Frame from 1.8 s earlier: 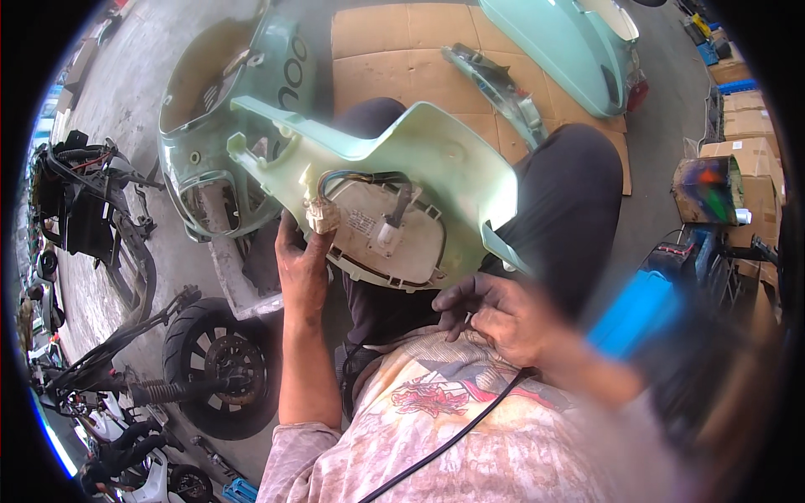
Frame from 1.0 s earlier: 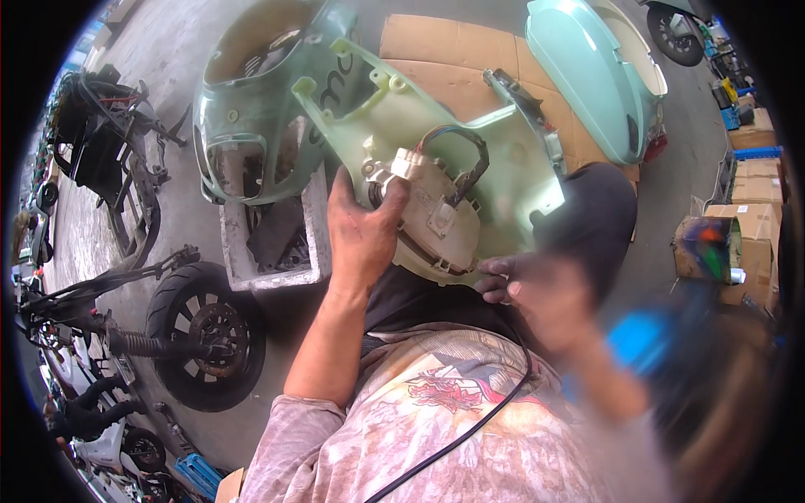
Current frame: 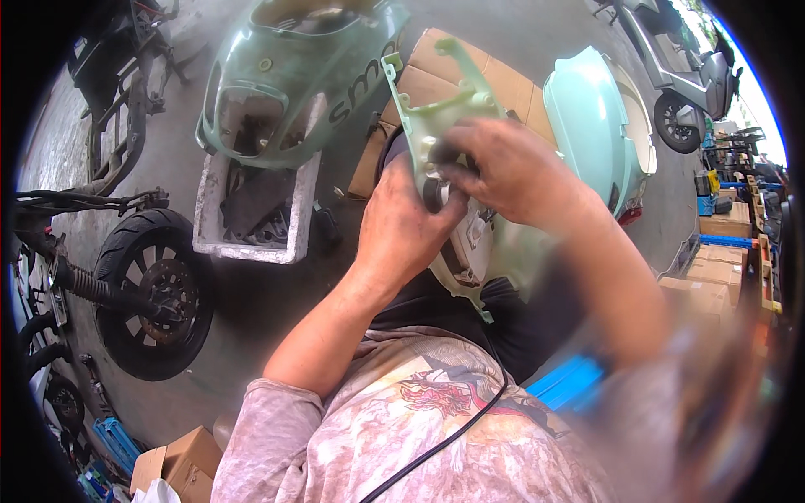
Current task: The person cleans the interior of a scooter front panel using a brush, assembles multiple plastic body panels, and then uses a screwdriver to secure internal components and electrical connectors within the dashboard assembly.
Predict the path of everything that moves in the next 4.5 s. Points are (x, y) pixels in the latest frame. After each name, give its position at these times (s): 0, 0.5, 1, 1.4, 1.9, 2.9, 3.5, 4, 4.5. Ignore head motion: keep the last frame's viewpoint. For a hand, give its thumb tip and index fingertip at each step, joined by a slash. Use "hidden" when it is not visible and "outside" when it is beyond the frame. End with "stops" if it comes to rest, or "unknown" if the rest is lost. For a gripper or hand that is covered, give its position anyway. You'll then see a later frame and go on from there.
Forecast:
pale green dashboard panel with instrument cluster: (468, 195) (473, 194) (474, 196) (474, 197) (476, 202) (479, 200) (450, 192) (353, 192) (442, 184)
long screwdriver with green handle: hidden hidden hidden hidden hidden hidden hidden (509, 313) (528, 319)
left hand: (459, 191)/(429, 157) (462, 195)/(429, 158) (463, 197)/(430, 158) (463, 196)/(431, 155) (465, 191)/(431, 155) (462, 194)/(435, 167) (408, 165)/(384, 146) (313, 140)/(321, 143) (418, 135)/(395, 127)
right hand: (453, 170)/(451, 154) (451, 166)/(449, 152) (455, 164)/(453, 147) (449, 169)/(452, 154) (450, 167)/(452, 146) (447, 150)/(451, 140) (653, 262)/(653, 251) (483, 331)/(494, 342) (497, 344)/(499, 349)

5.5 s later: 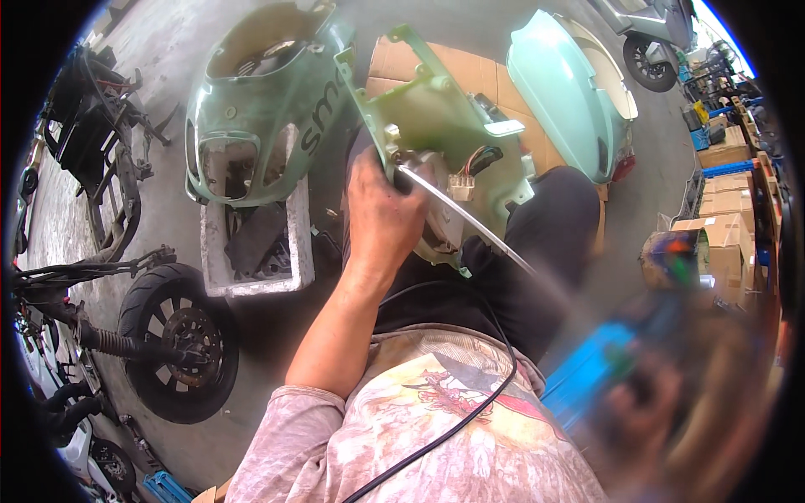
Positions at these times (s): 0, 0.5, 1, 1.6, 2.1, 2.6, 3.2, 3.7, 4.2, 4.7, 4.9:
long screwdriver with green handle: (535, 273) (546, 263) (547, 263) (548, 261) (556, 264) (562, 257) (562, 266) (557, 261) (560, 256) (570, 259) (573, 267)
right hand: (611, 394)/(634, 345) (623, 396)/(652, 341) (622, 389)/(649, 337) (625, 380)/(648, 330) (633, 384)/(656, 334) (639, 383)/(661, 335) (644, 379)/(662, 337) (644, 367)/(657, 328) (646, 365)/(658, 331) (653, 365)/(658, 347) (674, 359)/(666, 359)

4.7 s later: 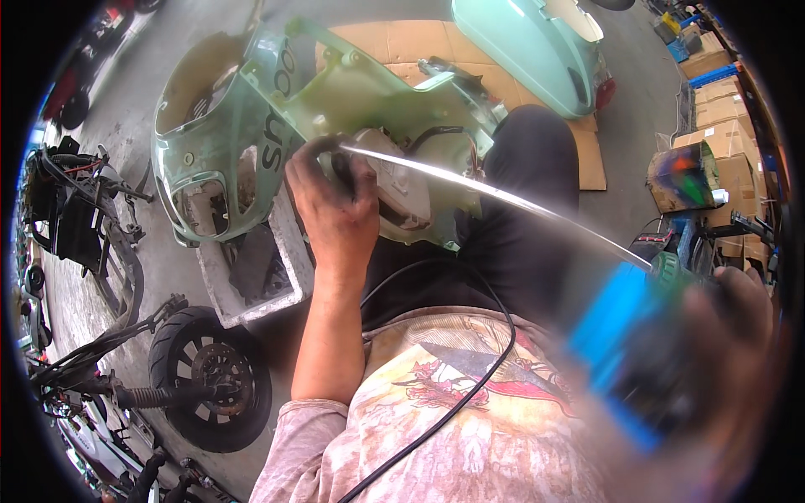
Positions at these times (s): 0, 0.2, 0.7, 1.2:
long screwdriver with green handle: (538, 210) (541, 220) (539, 233) (546, 238)
left hand: (356, 163)/(331, 140) (355, 163)/(330, 139) (363, 154)/(334, 133) (375, 143)/(309, 119)
right hand: (668, 318)/(666, 302) (691, 309)/(676, 320) (672, 366)/(680, 320) (653, 431)/(725, 365)

